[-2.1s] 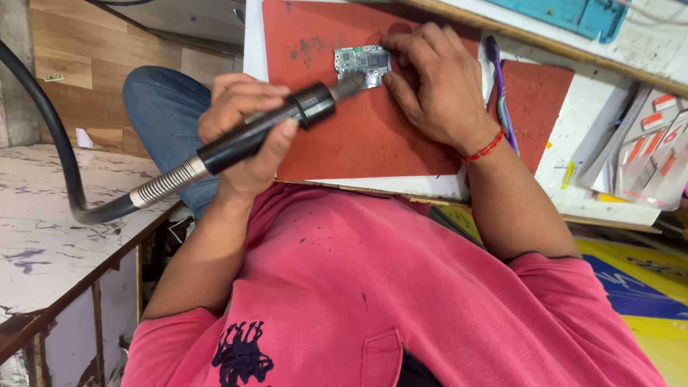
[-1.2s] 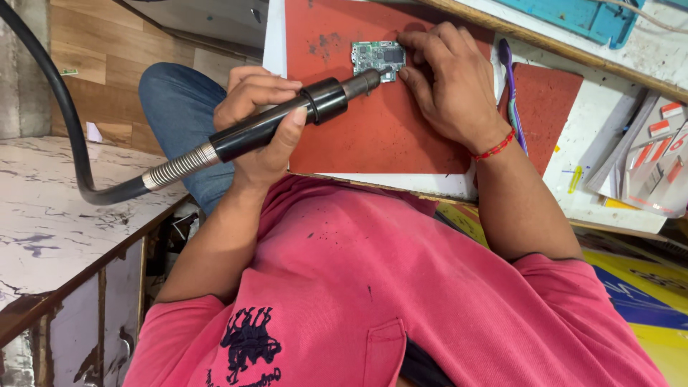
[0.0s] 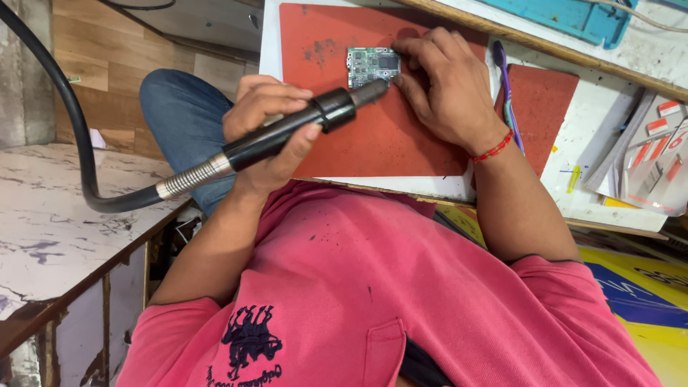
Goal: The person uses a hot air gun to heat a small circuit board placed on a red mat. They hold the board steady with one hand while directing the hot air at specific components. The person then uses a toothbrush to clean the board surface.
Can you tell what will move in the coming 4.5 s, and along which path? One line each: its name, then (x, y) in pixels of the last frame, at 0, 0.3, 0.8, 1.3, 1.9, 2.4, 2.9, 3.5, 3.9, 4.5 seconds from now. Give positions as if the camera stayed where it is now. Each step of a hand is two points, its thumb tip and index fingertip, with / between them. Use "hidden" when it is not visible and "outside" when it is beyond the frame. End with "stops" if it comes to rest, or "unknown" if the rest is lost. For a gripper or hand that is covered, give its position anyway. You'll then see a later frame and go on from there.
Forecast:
black hot air gun: (279, 132) (262, 117) (262, 121) (266, 122) (279, 138) (278, 131) (275, 126) (279, 134) (276, 128) (277, 134)
left hand: (320, 126)/(303, 110) (293, 99)/(279, 91) (300, 105)/(282, 94) (304, 106)/(285, 93) (324, 127)/(307, 111) (321, 125)/(301, 106) (315, 116)/(293, 100) (324, 130)/(307, 110) (318, 123)/(296, 99) (318, 128)/(300, 110)

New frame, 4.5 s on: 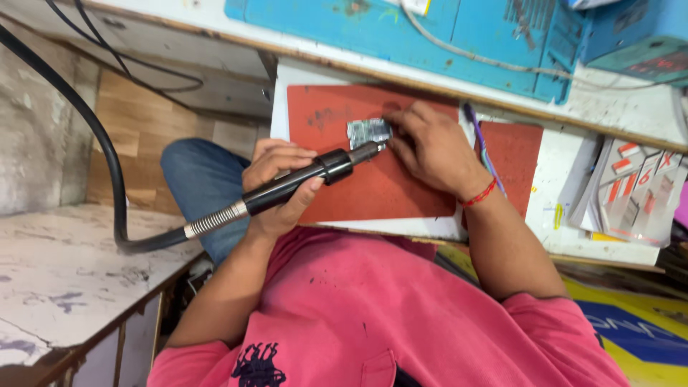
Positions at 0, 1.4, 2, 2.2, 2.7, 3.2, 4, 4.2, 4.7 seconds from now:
black hot air gun: (288, 185) (292, 188) (283, 178) (304, 190) (325, 172) outside outside outside outside
small green circuit board: (369, 133) (375, 138) (379, 142) (384, 140) (371, 142) (371, 142) (377, 149) (380, 152) (380, 139)
left hand: (322, 179)/(307, 165) (318, 178)/(306, 168) (308, 170)/(298, 161) (329, 188)/(315, 171) (301, 169)/(317, 157) outside outside unknown
right hand: (394, 145)/(390, 120) (398, 152)/(394, 124) (400, 151)/(397, 123) (387, 166)/(390, 124) (381, 175)/(390, 130) (405, 146)/(444, 104) (392, 174)/(392, 130) (394, 176)/(392, 132) (396, 167)/(393, 123)

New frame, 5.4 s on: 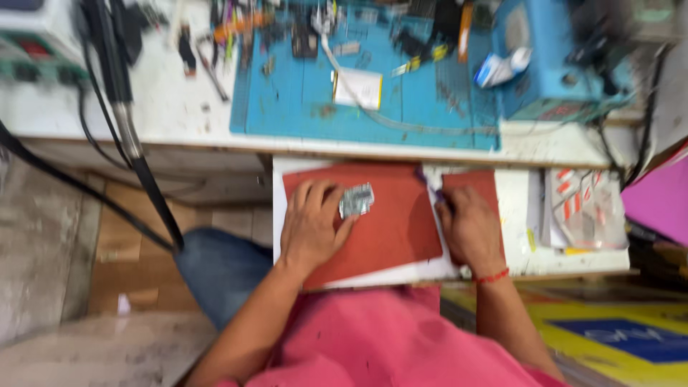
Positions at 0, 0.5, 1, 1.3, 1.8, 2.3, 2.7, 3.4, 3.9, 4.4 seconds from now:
small green circuit board: (356, 200) (352, 186) (354, 191) (353, 194) (342, 200) (342, 200) (342, 200) (342, 183) stops
purple toothbrush: (442, 204) (368, 205) (367, 211) (370, 214) (364, 200) (357, 206) (370, 202) (372, 191) (366, 197) (360, 196)
left hand: (352, 216)/(341, 189) (353, 208)/(341, 168) (349, 212)/(345, 191) (349, 211)/(345, 193) (344, 210)/(337, 201) (350, 211)/(333, 212) (352, 214)/(332, 190) (349, 203)/(332, 179) stops
right hand: (438, 199)/(441, 189) (361, 210)/(356, 189) (369, 215)/(359, 202) (375, 214)/(362, 200) (381, 234)/(371, 193) (358, 215)/(338, 177) (375, 207)/(359, 184) (394, 201)/(374, 184) (390, 201)/(370, 184) (379, 207)/(359, 187)

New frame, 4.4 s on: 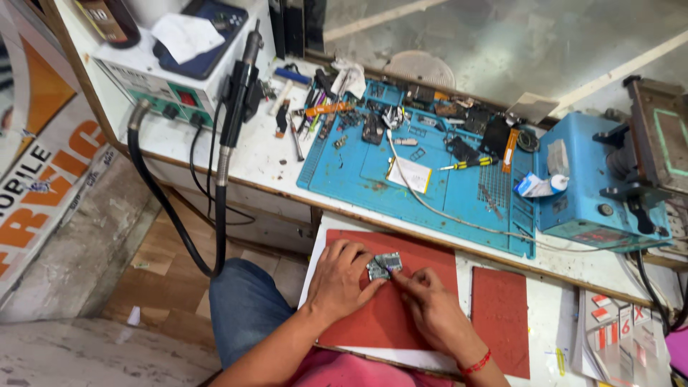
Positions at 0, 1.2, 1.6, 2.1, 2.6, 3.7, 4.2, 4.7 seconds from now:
purple toothbrush: (396, 278) (403, 280) (391, 282) (408, 270) (405, 268) (404, 272) (400, 273) (397, 274)
left hand: (381, 282)/(372, 256) (382, 286)/(370, 260) (382, 280)/(371, 253) (382, 279)/(370, 253) (382, 280)/(371, 255) (377, 277)/(370, 249) (379, 271)/(367, 235) (380, 287)/(369, 252)
right hand: (408, 293)/(393, 270) (404, 295)/(396, 271) (403, 291)/(392, 269) (413, 280)/(403, 259) (411, 281)/(402, 260) (415, 290)/(400, 266) (413, 305)/(391, 276) (405, 297)/(392, 274)

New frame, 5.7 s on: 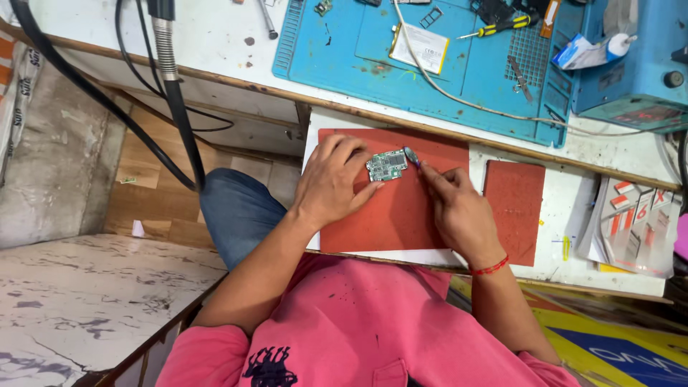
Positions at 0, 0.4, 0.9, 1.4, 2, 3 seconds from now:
purple toothbrush: (420, 168) (400, 181) (390, 183) (394, 183) (391, 186) hidden
right hand: (433, 194)/(423, 169) (421, 203)/(402, 181) (414, 201)/(392, 177) (417, 201)/(400, 182) (415, 202)/(396, 182) (434, 207)/(420, 183)

